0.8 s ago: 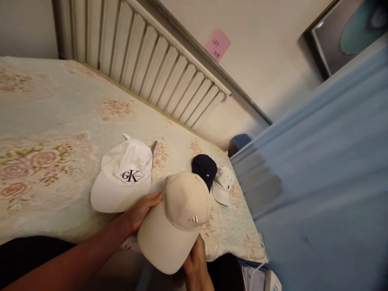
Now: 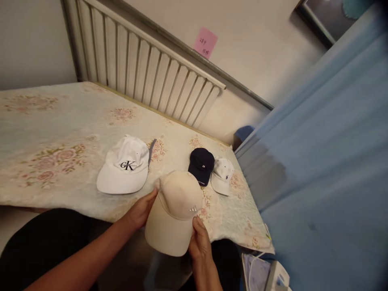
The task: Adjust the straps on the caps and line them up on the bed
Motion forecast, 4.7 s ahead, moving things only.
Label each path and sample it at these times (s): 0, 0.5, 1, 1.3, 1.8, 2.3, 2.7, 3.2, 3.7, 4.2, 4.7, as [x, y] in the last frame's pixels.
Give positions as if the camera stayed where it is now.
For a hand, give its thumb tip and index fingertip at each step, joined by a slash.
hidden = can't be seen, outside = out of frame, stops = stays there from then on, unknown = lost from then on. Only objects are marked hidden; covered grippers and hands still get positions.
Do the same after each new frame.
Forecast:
beige baseball cap: [176, 211] [183, 222] [182, 230] [184, 234] [184, 233] [182, 228] [181, 220] [178, 229] [177, 234] [180, 234] [181, 237]
left hand: [162, 191]/[172, 191] [171, 196]/[181, 197] [165, 195]/[172, 190] [164, 194]/[176, 192] [167, 195]/[173, 187] [161, 193]/[174, 194] [166, 207]/[171, 195] [163, 214]/[170, 201] [162, 217]/[172, 198] [167, 216]/[180, 200] [169, 217]/[181, 204]
right hand: [193, 217]/[192, 210] [204, 231]/[200, 217] [205, 238]/[199, 221] [205, 238]/[200, 221] [206, 236]/[201, 218] [205, 230]/[199, 215] [203, 229]/[200, 213] [213, 223]/[208, 215] [226, 218]/[209, 210] [222, 213]/[211, 206] [220, 210]/[209, 204]

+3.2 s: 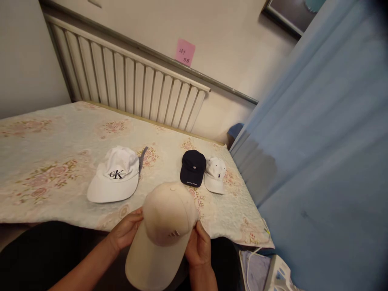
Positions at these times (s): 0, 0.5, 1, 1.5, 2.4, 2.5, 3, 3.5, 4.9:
beige baseball cap: [164, 230] [162, 234] [164, 234] [163, 237] [161, 244] [160, 244] [159, 243] [159, 243] [164, 219]
left hand: [150, 217]/[157, 204] [146, 220]/[158, 201] [148, 217]/[163, 201] [149, 218]/[163, 205] [147, 225]/[159, 216] [147, 225]/[159, 215] [147, 223]/[158, 214] [146, 221]/[156, 214] [147, 195]/[156, 192]
right hand: [197, 220]/[194, 214] [210, 214]/[193, 209] [207, 210]/[197, 205] [205, 207]/[195, 203] [200, 206]/[199, 206] [198, 206]/[199, 207] [196, 207]/[193, 203] [199, 204]/[194, 202] [183, 238]/[179, 219]

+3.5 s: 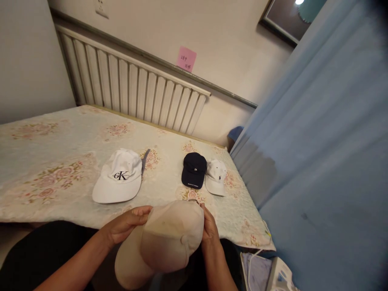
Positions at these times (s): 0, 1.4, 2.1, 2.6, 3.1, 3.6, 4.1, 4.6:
beige baseball cap: [163, 242] [167, 220] [167, 228] [168, 225] [167, 200] [170, 156] [168, 164] [169, 164]
left hand: [151, 220]/[160, 213] [151, 196]/[159, 193] [151, 194]/[161, 193] [151, 193]/[157, 186] [151, 203]/[153, 196] [147, 208]/[152, 205] stops
right hand: [201, 204]/[196, 203] [186, 238]/[182, 219] [191, 242]/[185, 225] [195, 243]/[188, 226] [189, 214]/[186, 201] [180, 167]/[181, 163] [177, 174]/[178, 172] [174, 180]/[177, 178]

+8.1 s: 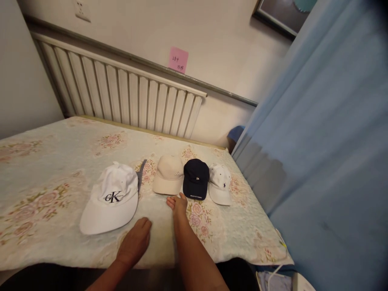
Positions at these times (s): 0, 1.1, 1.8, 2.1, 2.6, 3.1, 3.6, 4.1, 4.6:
white CK logo cap: [112, 197] [112, 197] [112, 197] [111, 196] [110, 189] [109, 178] [144, 180] [161, 186] [166, 195]
left hand: [146, 229]/[151, 229] [117, 234]/[119, 237] [105, 230]/[104, 230] [101, 225]/[99, 227] [102, 212]/[96, 213] [101, 210]/[96, 204] [132, 215]/[133, 200] [147, 213]/[152, 200] [149, 223]/[155, 215]
right hand: [175, 195]/[180, 192] [178, 233]/[173, 232] [178, 235]/[172, 234] [178, 235]/[172, 235] [177, 236]/[171, 236] [178, 235]/[172, 236] [178, 234]/[172, 235] [177, 232]/[171, 230] [180, 208]/[181, 200]

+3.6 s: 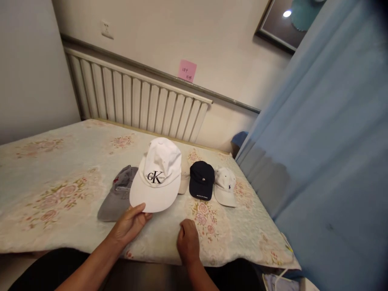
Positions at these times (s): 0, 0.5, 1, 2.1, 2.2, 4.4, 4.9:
white CK logo cap: [156, 176] [171, 183] [176, 192] [168, 230] [168, 230] [170, 249] [169, 232]
left hand: [147, 205]/[147, 193] [158, 206]/[162, 195] [161, 215]/[166, 209] [157, 206]/[167, 200] [157, 205]/[167, 200] [162, 220]/[172, 216] [159, 207]/[170, 210]
right hand: [185, 230]/[180, 230] [185, 228]/[179, 226] [190, 202]/[190, 196] [186, 230]/[186, 216] [187, 229]/[187, 216] unknown

